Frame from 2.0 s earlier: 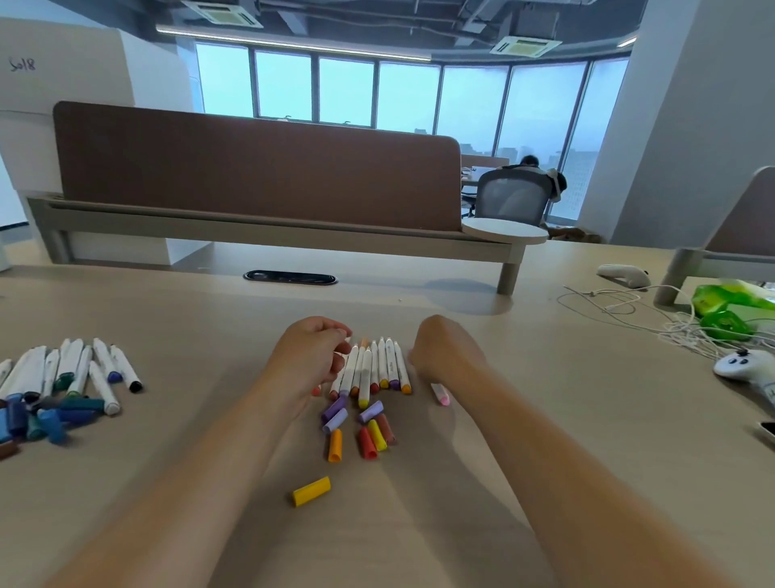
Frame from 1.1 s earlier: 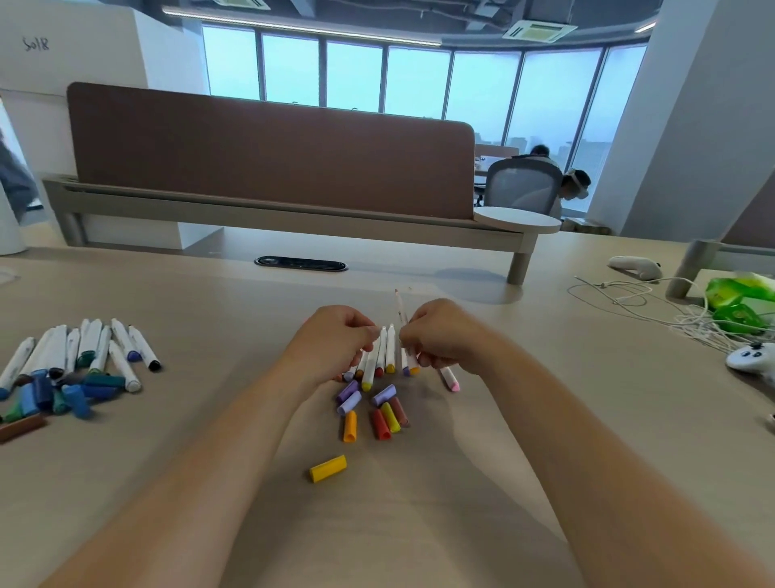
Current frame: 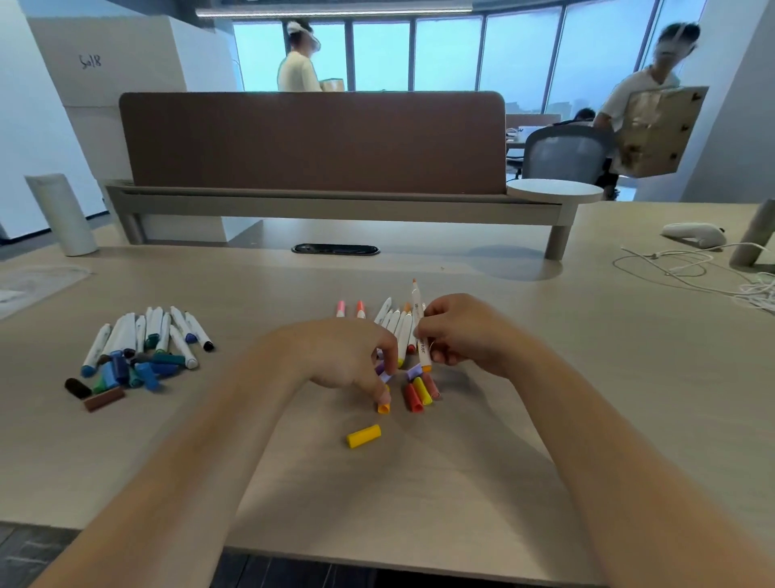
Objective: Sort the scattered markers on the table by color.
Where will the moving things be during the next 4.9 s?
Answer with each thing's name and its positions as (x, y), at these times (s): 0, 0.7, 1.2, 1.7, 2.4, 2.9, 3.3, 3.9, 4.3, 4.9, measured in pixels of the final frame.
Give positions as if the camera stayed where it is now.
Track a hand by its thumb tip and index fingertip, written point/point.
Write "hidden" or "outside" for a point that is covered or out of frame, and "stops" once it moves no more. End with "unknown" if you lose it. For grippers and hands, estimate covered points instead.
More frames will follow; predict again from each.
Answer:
white marker with orange end: (420, 327) (408, 325) (412, 343) (412, 360) (418, 326) (423, 326) (422, 326) (411, 327) (409, 330) (402, 353)
orange cap: (384, 405) (384, 405) (384, 405) (384, 405) (384, 405) (384, 405) (384, 405) (384, 405) (384, 403) (349, 307)
golden yellow cap: (363, 435) (350, 434) (372, 339) (366, 319) (363, 372) (363, 375) (362, 378) (365, 368) (363, 371) (360, 375)
left hand: (397, 397)/(395, 371) (381, 434)/(366, 419) (361, 340)/(372, 343) (353, 325)/(362, 322) (349, 373)/(350, 372) (407, 369)/(393, 371) (371, 339)/(387, 351) (355, 370)/(348, 375) (395, 401)/(390, 381) (351, 324)/(350, 303)
right hand: (422, 331)/(419, 339) (410, 329)/(409, 335) (412, 346)/(412, 350) (404, 361)/(403, 357) (418, 328)/(418, 335) (425, 330)/(427, 339) (422, 326)/(419, 337) (409, 326)/(407, 335) (408, 328)/(409, 337) (397, 345)/(402, 357)

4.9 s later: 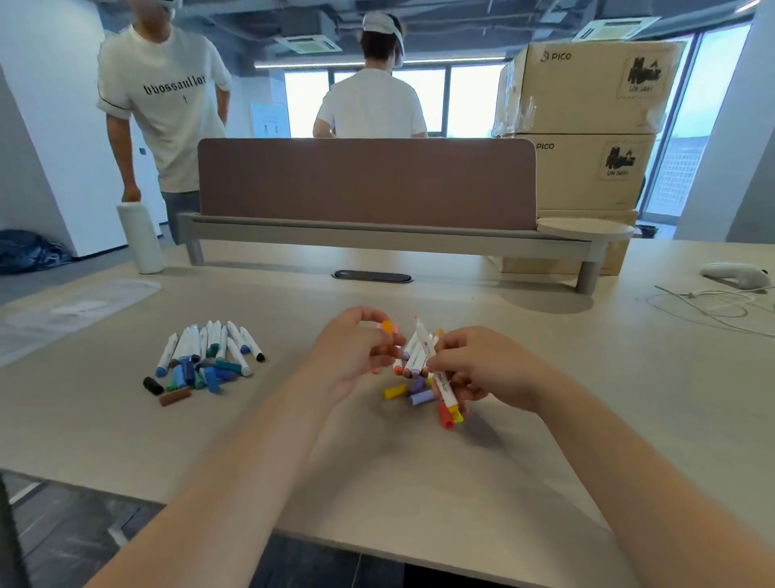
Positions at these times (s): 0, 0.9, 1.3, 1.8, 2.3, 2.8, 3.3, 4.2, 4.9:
white marker with orange end: (436, 370) (435, 373) (490, 350) (499, 380) stops
orange cap: (387, 327) (408, 335) (470, 314) (475, 339) hidden hidden hidden hidden hidden
white marker with purple end: hidden hidden (467, 353) (467, 353) (467, 368) (456, 335) (461, 336) (453, 342) (441, 349)
dark purple cap: (417, 383) (417, 383) (417, 383) (417, 383) (417, 383) hidden hidden (420, 380) (402, 317)
left hand: (389, 343)/(389, 324) (403, 325)/(402, 324) (432, 324)/(437, 315) (425, 325)/(437, 333) (417, 339)/(415, 346) (438, 367)/(431, 377) (461, 381)/(438, 390) (422, 376)/(403, 384) (391, 316)/(401, 320)
right hand: (431, 363)/(435, 375) (422, 355)/(424, 373) (484, 340)/(496, 357) (489, 345)/(488, 349) (468, 352)/(467, 351) (459, 335)/(459, 349) (463, 335)/(463, 345) (456, 341)/(457, 351) (432, 341)/(431, 348)

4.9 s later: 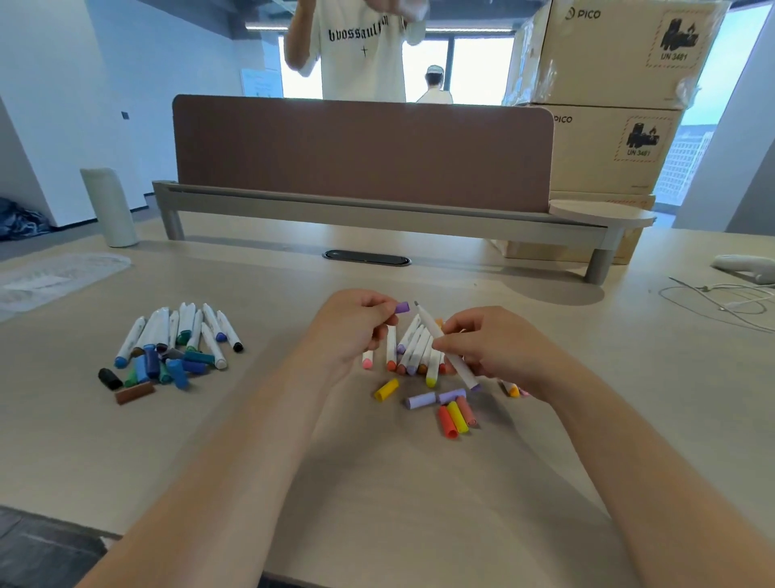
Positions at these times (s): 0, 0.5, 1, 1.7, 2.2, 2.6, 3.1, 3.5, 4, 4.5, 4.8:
golden yellow cap: (386, 389) (386, 389) (386, 389) (386, 389) (386, 389) (386, 389) (400, 344) (395, 311) (393, 311) (391, 309) (392, 316)
white marker with purple end: (446, 347) (456, 360) (461, 335) (499, 386) stops
dark purple cap: (401, 308) (414, 326) (423, 301) hidden hidden hidden hidden hidden hidden hidden hidden
white marker with golden yellow end: (454, 352) (454, 352) (454, 352) (454, 352) (459, 339) (446, 339) (446, 337) (440, 352) (441, 353) (432, 359) (431, 363)
left hand: (388, 306)/(399, 311) (400, 312)/(417, 320) (412, 301)/(423, 287) (410, 311)/(424, 313) (415, 322)/(423, 334) (407, 370)/(371, 368) (399, 344)/(393, 361) (386, 313)/(398, 313) (380, 311)/(394, 310) (383, 308)/(398, 299) (380, 303)/(380, 304)
right hand: (435, 337)/(433, 345) (432, 345)/(433, 355) (443, 318)/(452, 343) (464, 333)/(465, 336) (462, 336)/(470, 344) (449, 345)/(447, 353) (448, 335)/(441, 340) (436, 352)/(429, 348) (433, 352)/(428, 348) (428, 359)/(422, 359) (424, 362)/(419, 363)

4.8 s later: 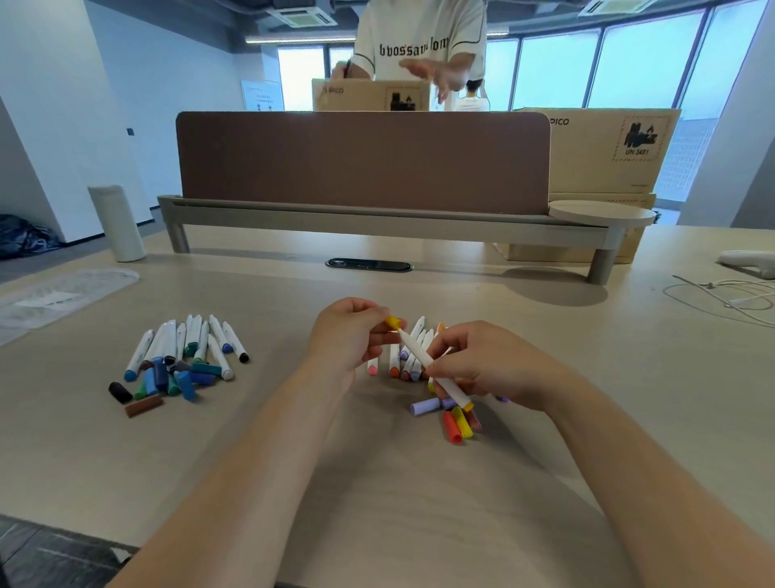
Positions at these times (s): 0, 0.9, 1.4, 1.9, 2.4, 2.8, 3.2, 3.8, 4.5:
golden yellow cap: (395, 323) (461, 310) hidden hidden hidden hidden hidden hidden hidden
white marker with golden yellow end: (434, 369) (482, 344) (494, 387) stops
white marker with red end: (446, 357) (446, 357) (446, 357) (457, 373) (486, 355) (487, 349) (466, 325) (434, 349) (444, 356)
bright red cap: (451, 427) (451, 427) (451, 427) (451, 427) (452, 430) (441, 370) (431, 315) (401, 309) (420, 317)
left hand: (383, 309)/(383, 311) (409, 298)/(415, 294) (402, 313)/(413, 324) (399, 312)/(412, 322) (463, 418)/(445, 401) (465, 430)/(445, 409) (426, 322)/(426, 311) (396, 306)/(396, 301) (408, 310)/(410, 307)
right hand: (427, 368)/(422, 369) (470, 329)/(488, 349) (461, 343)/(460, 342) (456, 356)/(458, 355) (483, 355)/(499, 376) (479, 347)/(494, 365) (469, 336)/(470, 343) (425, 344)/(427, 351) (429, 341)/(434, 354)

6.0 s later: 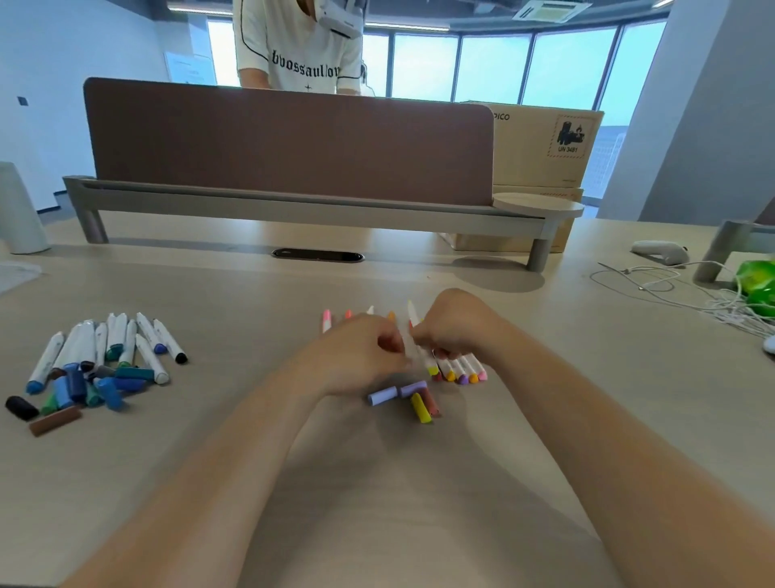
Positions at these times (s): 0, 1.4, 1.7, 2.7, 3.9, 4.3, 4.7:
white marker with lemon yellow end: (421, 339) (387, 338) (391, 345) (411, 348) (425, 363) stops
lemon yellow cap: (420, 407) (355, 303) (352, 304) (374, 315) hidden hidden hidden
white marker with lavender end: (374, 351) (374, 351) (374, 351) (374, 351) (374, 351) (389, 359) (395, 327)
white marker with ochre cap: (392, 345) (392, 345) (392, 345) (392, 345) (392, 345) (404, 362) (410, 355)
left hand: (411, 358)/(398, 365) (338, 304)/(346, 306) (336, 302)/(348, 301) (358, 304)/(368, 304) (342, 300)/(359, 307) (339, 300)/(358, 306) (379, 323)/(371, 340)
right hand: (423, 337)/(435, 347) (388, 334)/(382, 337) (390, 342)/(384, 347) (400, 340)/(393, 349) (396, 328)/(400, 332) (373, 339)/(383, 345) (392, 319)/(405, 333)

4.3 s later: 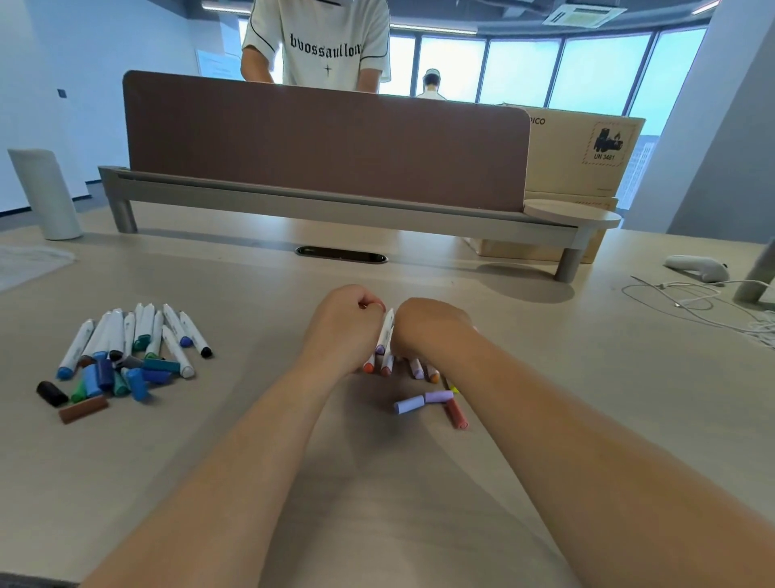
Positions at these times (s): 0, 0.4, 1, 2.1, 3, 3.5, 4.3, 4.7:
white marker with lavender end: (415, 366) (425, 334) (439, 321) (409, 353) (422, 339) (422, 358) (433, 360) (433, 360)
pale lavender cap: (409, 404) (409, 404) hidden (378, 311) (402, 302) (416, 329) (428, 332) (428, 332)
white marker with ochre cap: (432, 371) (441, 356) stops
white marker with dusty red end: (387, 359) (387, 359) (387, 359) (387, 359) (387, 359) (392, 351) (411, 326) (407, 336)
dusty red cap: (455, 413) (455, 413) (455, 413) (455, 413) (455, 413) (455, 413) (456, 416) (482, 418)
left hand: (368, 302)/(386, 309) (408, 329)/(399, 346) (414, 340)/(397, 356) (373, 302)/(372, 303) (369, 301)/(373, 284) (388, 349)/(378, 355) (387, 345)/(376, 363) (376, 342)/(394, 344)
right hand: (398, 344)/(408, 351) (420, 325)/(434, 340) (435, 322)/(448, 335) (397, 337)/(396, 352) (415, 325)/(426, 348) (430, 354)/(443, 352) (432, 395)/(474, 387) (451, 391)/(476, 403)

